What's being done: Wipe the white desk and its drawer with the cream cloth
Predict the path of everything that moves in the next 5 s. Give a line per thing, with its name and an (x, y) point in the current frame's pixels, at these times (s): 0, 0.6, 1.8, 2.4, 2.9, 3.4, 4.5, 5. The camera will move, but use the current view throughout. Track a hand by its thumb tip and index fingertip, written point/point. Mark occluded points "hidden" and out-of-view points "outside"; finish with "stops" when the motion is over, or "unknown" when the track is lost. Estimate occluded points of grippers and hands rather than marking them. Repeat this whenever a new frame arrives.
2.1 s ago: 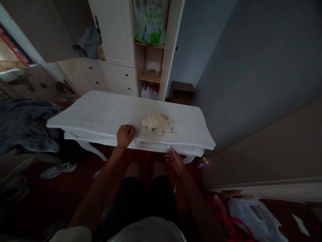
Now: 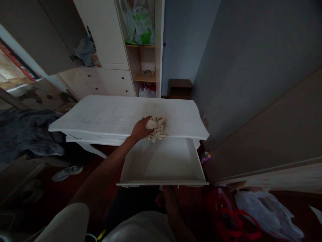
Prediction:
cream cloth: (156, 128) (149, 148) (151, 159) (150, 150) (167, 148) (175, 152) (175, 166) (158, 166)
left hand: (152, 130)/(151, 117) (145, 157)/(147, 143) (156, 168)/(154, 151) (154, 144)/(151, 141) (179, 147)/(177, 140) (187, 159)/(190, 150) (187, 183)/(195, 182) (167, 184)/(176, 185)
right hand: (162, 183)/(159, 190) (159, 187)/(157, 196) (161, 189)/(163, 194) (161, 191)/(162, 186) (160, 188)/(160, 183) unknown

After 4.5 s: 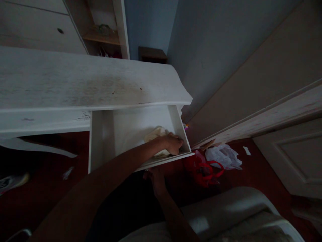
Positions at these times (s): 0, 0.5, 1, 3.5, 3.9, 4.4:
cream cloth: (159, 140) (140, 143) hidden (125, 150) (122, 125) (123, 125)
white desk drawer: (138, 138) (138, 138) (144, 138) (148, 139) (148, 141) (149, 143)
left hand: (174, 151)/(181, 149) (153, 158)/(163, 157) unknown
right hand: (149, 166)/(145, 171) (148, 167)/(146, 172) (149, 166)/(146, 173) (148, 168)/(147, 172) (150, 163)/(149, 160) (148, 165)/(148, 160)

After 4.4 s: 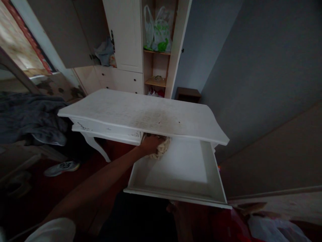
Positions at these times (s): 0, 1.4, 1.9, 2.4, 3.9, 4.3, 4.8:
cream cloth: (159, 147) (194, 193) (209, 171) (193, 153) (186, 179) (194, 161) (194, 152)
white desk drawer: (178, 171) hidden (165, 167) (166, 166) (170, 166) (167, 169) (166, 168)
left hand: (156, 148)/(165, 140) (193, 199)/(208, 194) (211, 167)/(224, 168) (192, 156)/(201, 149) (191, 184)/(201, 185) (200, 160)/(204, 158) (193, 151)/(197, 142)

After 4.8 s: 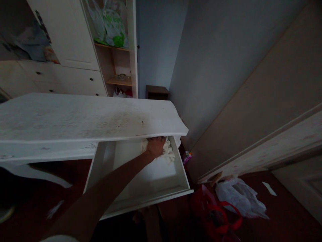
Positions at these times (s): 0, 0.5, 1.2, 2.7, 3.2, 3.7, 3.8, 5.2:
cream cloth: (163, 149) (149, 151) (128, 153) (105, 120) (106, 119) (106, 120) (106, 119) (112, 120)
white desk drawer: (136, 175) (145, 173) (147, 174) (143, 173) (139, 172) (140, 155) (140, 150) (142, 144)
right hand: (137, 201)/(138, 197) (138, 205)/(138, 200) (141, 204)/(139, 203) (144, 201)/(142, 198) (144, 198)/(136, 203) (144, 163)/(140, 167) (143, 157)/(139, 161) (169, 116)/(171, 118)

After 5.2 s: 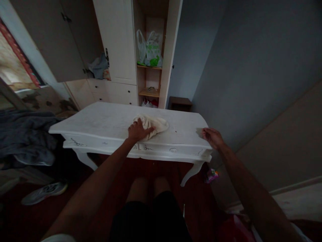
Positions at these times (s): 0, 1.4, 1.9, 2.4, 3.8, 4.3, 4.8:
cream cloth: (151, 126) (161, 155) (194, 161) (198, 159) (202, 162) (187, 159) (149, 155)
left hand: (153, 127)/(140, 120) (165, 161)/(155, 150) (196, 157)/(182, 153) (194, 152)/(187, 147) (206, 155)/(198, 154) (184, 153)/(176, 151) (148, 152)/(141, 151)

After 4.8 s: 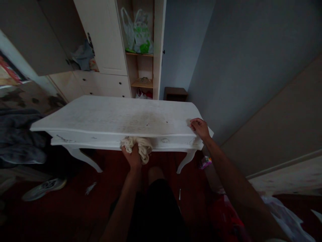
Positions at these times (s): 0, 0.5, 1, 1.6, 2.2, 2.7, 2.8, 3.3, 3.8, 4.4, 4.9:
cream cloth: (138, 147) (137, 106) (157, 114) (152, 121) (156, 120) (155, 119) (155, 120) (155, 120) (155, 122) (149, 160) (176, 153)
white desk drawer: (165, 141) (165, 141) (165, 141) (165, 141) (164, 142) (163, 148) (164, 152) (165, 165) (165, 170) stops
left hand: (137, 144)/(130, 144) (144, 112)/(134, 101) (165, 127)/(163, 110) (146, 140)/(147, 138) (163, 140)/(169, 142) (163, 154)/(169, 155) (164, 160)/(170, 162) (167, 189)/(172, 193) (166, 199)/(170, 203) (169, 198)/(171, 202) (168, 199)/(174, 202)
right hand: (191, 121)/(190, 122) (191, 121)/(190, 122) (183, 119)/(186, 114) (157, 124)/(157, 112) (164, 121)/(165, 113) (164, 121)/(164, 113) (164, 121)/(164, 113) (164, 121)/(164, 113) (162, 122)/(162, 116) (161, 163)/(150, 161) (178, 157)/(181, 146)

